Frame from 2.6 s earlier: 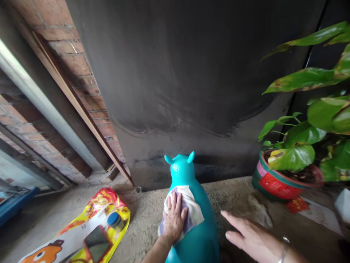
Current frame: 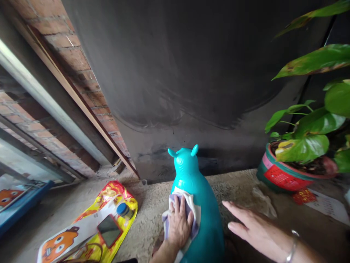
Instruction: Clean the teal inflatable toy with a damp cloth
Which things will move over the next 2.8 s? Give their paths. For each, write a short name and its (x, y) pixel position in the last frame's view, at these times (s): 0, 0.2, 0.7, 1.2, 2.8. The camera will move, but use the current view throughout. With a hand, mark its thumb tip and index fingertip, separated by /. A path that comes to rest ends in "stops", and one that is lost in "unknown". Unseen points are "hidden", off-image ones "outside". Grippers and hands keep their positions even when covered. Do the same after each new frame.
white and purple striped cloth: (183, 216) (184, 206) (191, 214) (191, 223) hidden
left hand: (188, 212)/(183, 197) (190, 206)/(184, 192) (198, 213)/(197, 195) (200, 251)/(205, 221) unknown
right hand: (232, 224)/(225, 203) (233, 222)/(226, 202) (232, 222)/(225, 202) (233, 222)/(226, 201) (240, 221)/(230, 201)

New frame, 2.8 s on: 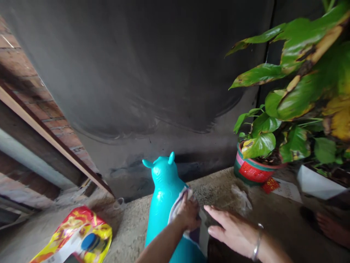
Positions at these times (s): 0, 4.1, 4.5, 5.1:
white and purple striped cloth: hidden (159, 227) (160, 225) (163, 221)

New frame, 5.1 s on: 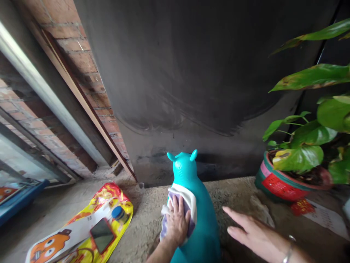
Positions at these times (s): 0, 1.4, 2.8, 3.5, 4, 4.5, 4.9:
white and purple striped cloth: (180, 210) (189, 222) (195, 220) (187, 222) (185, 211) (215, 215) outside
left hand: (186, 212)/(180, 198) (206, 237)/(206, 212) (201, 239)/(206, 218) (191, 237)/(191, 215) (184, 208)/(183, 196) (216, 207)/(214, 219) outside
right hand: (231, 228)/(224, 208) (232, 228)/(225, 207) (240, 231)/(232, 209) (234, 231)/(228, 210) (229, 228)/(224, 208) (231, 226)/(232, 190) outside

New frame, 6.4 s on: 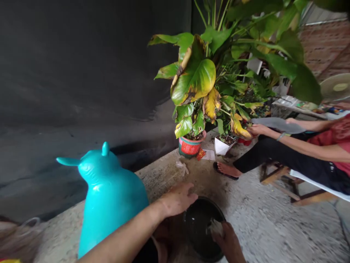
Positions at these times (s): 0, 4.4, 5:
white and purple striped cloth: (215, 229) (211, 196) (111, 190)
right hand: (215, 230)/(216, 226) (217, 200)/(218, 189) (121, 173)/(130, 170)

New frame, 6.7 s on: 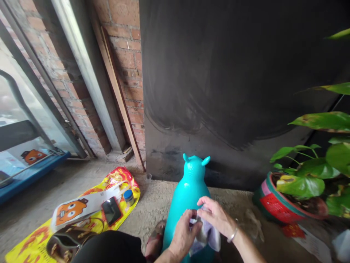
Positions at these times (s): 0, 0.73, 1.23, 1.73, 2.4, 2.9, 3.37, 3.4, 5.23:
white and purple striped cloth: (205, 232) (214, 212) (204, 196) (194, 213) (191, 204) (191, 202) (189, 215) (189, 215) (188, 200)
left hand: (199, 223)/(199, 219) (208, 215)/(204, 221) (189, 183)/(190, 185) (176, 234)/(178, 233) (188, 210)/(184, 197) (189, 210)/(185, 197) (191, 234)/(187, 212) (192, 233)/(187, 211) (187, 194)/(177, 184)
right hand: (201, 211)/(198, 208) (231, 190)/(224, 191) (224, 182)/(221, 186) (221, 248)/(219, 242) (196, 204)/(197, 194) (193, 204)/(197, 195) (210, 217)/(209, 200) (212, 214)/(211, 198) unknown

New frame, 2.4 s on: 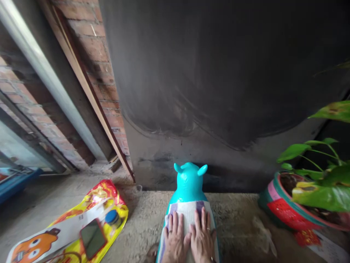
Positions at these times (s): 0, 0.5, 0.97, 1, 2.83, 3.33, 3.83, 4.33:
white and purple striped cloth: (189, 225) (188, 222) (186, 241) (186, 241) (184, 219) (182, 231) (180, 245) (185, 236)
left hand: (185, 234)/(180, 216) (185, 235)/(181, 216) outside/(183, 237) outside/(184, 236) (182, 212)/(171, 199) unknown
right hand: (194, 225)/(195, 211) (191, 225)/(196, 211) (212, 251)/(209, 222) (215, 247)/(213, 220) unknown

